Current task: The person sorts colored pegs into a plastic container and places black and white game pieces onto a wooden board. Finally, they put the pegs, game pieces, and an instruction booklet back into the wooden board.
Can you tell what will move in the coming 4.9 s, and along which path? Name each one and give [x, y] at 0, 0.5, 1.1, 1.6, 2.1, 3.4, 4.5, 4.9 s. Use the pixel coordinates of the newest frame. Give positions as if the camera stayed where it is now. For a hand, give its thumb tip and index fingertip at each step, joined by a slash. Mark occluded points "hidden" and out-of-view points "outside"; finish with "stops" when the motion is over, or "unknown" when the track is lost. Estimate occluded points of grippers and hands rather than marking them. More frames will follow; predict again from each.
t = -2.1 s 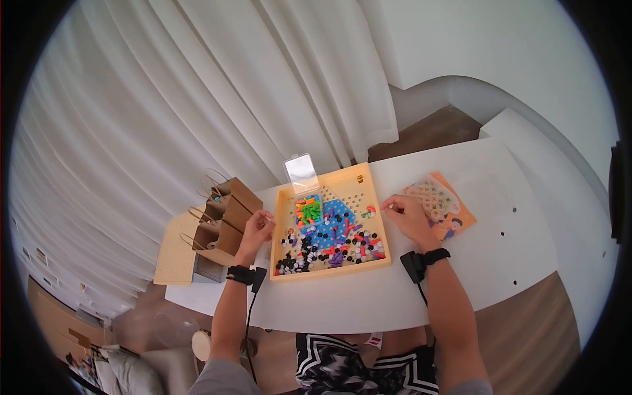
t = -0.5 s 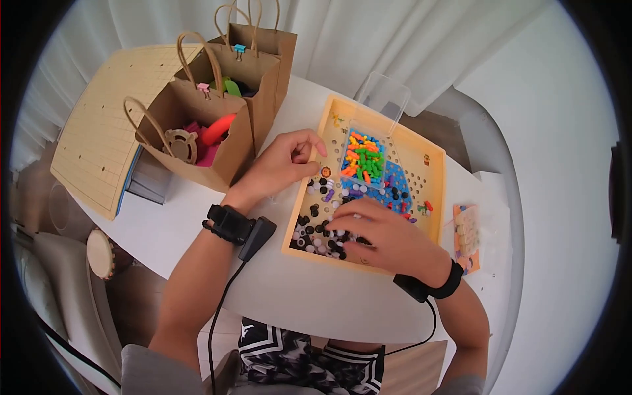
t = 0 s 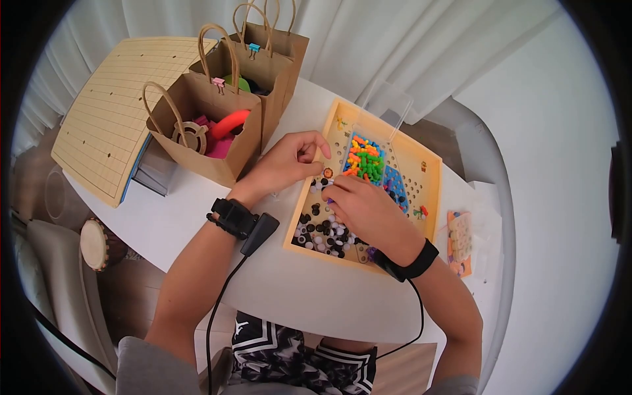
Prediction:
purple peg: [329, 200] [356, 193] hidden hidden hidden hidden hidden hidden
right hand: [338, 210]/[332, 200] [365, 199]/[366, 192] [371, 184]/[371, 176] [415, 187]/[411, 178] [387, 190]/[390, 183] [391, 199]/[390, 196] [390, 166]/[390, 158] [408, 214]/[407, 205]

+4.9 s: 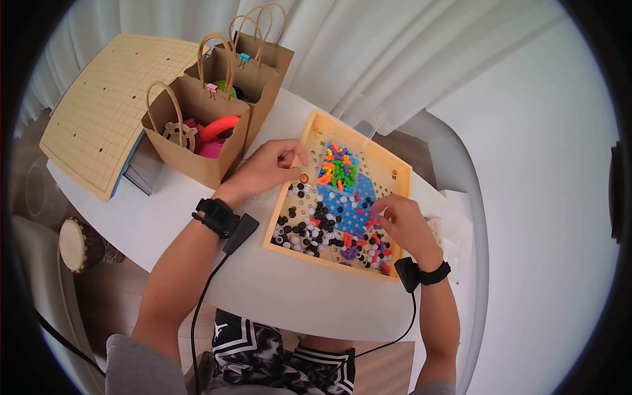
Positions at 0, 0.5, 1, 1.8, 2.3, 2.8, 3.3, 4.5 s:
purple peg: hidden hidden hidden hidden [349, 255] [348, 254] [337, 255] [350, 192]
right hand: [380, 216]/[379, 209] [379, 230]/[379, 221] [361, 236]/[360, 230] [380, 191]/[378, 184] [359, 250]/[355, 233] [359, 256]/[356, 246] [343, 258]/[344, 251] [355, 205]/[355, 197]

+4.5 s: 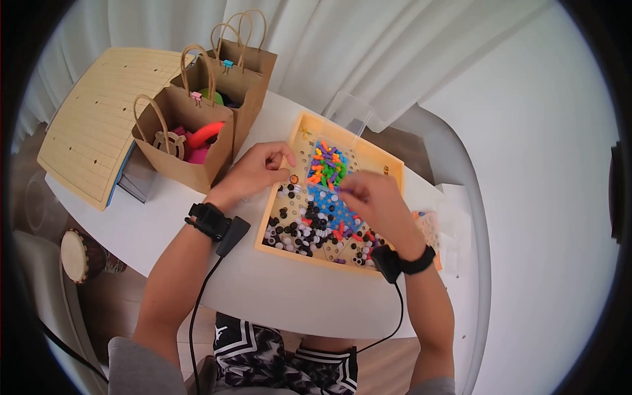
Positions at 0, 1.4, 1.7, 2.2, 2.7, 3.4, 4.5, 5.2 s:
purple peg: hidden [374, 244] [378, 239] [380, 198] hidden hidden hidden hidden
purple peg: [340, 261] [340, 261] [340, 261] [340, 261] [340, 261] [340, 261] [340, 261] [381, 264]
right hand: [344, 203]/[344, 195] [378, 234]/[377, 228] [377, 238]/[380, 233] [378, 201]/[377, 197] [410, 196]/[409, 191] [416, 222]/[417, 241] [385, 242]/[390, 243] [388, 262]/[386, 259]

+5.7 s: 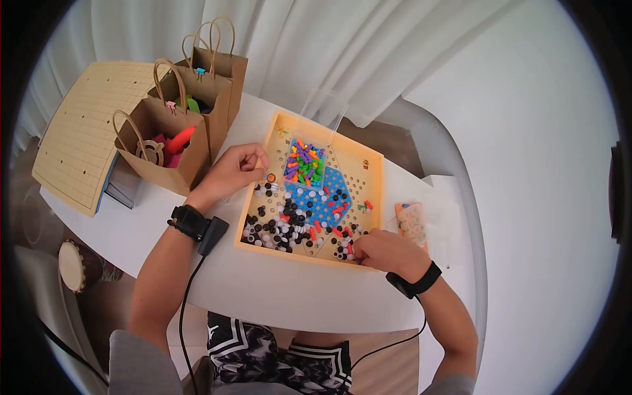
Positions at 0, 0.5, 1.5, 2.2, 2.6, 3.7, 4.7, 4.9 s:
left hand: [262, 177]/[264, 170] [261, 176]/[263, 169] [262, 176]/[265, 170] [264, 174]/[267, 168] [264, 222]/[265, 217] [252, 221]/[252, 214] [295, 219]/[302, 214] [297, 220]/[301, 215]
right hand: [362, 260]/[364, 256] [357, 249]/[358, 241] [387, 192]/[382, 194] [402, 211]/[400, 231] [401, 211]/[400, 230] [400, 211]/[394, 226] stops

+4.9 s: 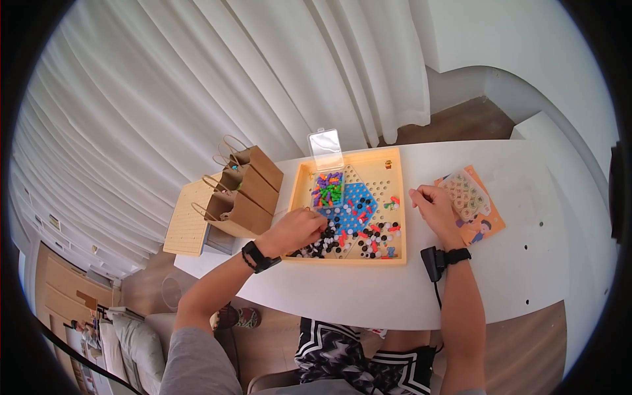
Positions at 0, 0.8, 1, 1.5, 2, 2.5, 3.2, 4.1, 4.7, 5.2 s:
red peg: [342, 241] [342, 241] [342, 241] [342, 237] [341, 233] [341, 230] [334, 201] hidden hidden hidden
red peg: [344, 235] [344, 235] [344, 235] [343, 234] [343, 233] [343, 232] [336, 202] hidden hidden hidden
left hand: [318, 232]/[320, 227] [322, 203]/[322, 195] [327, 233]/[333, 225] [341, 243]/[342, 237] [344, 234]/[346, 228] [341, 235]/[343, 230] [331, 208]/[333, 200] [311, 215]/[305, 214] [330, 209]/[329, 202] [316, 210]/[319, 206]

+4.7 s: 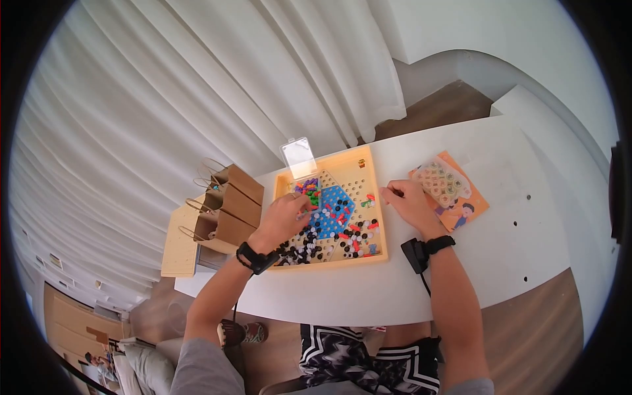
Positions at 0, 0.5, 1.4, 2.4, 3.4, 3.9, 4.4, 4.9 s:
red peg: [329, 206] [329, 206] [329, 206] [335, 206] [305, 179] hidden hidden hidden
left hand: [307, 215]/[306, 208] [295, 218]/[297, 214] [302, 204]/[300, 199] [331, 211]/[331, 207] [310, 182]/[308, 179] [302, 183]/[302, 179] [332, 203]/[336, 195] [343, 219]/[344, 214]

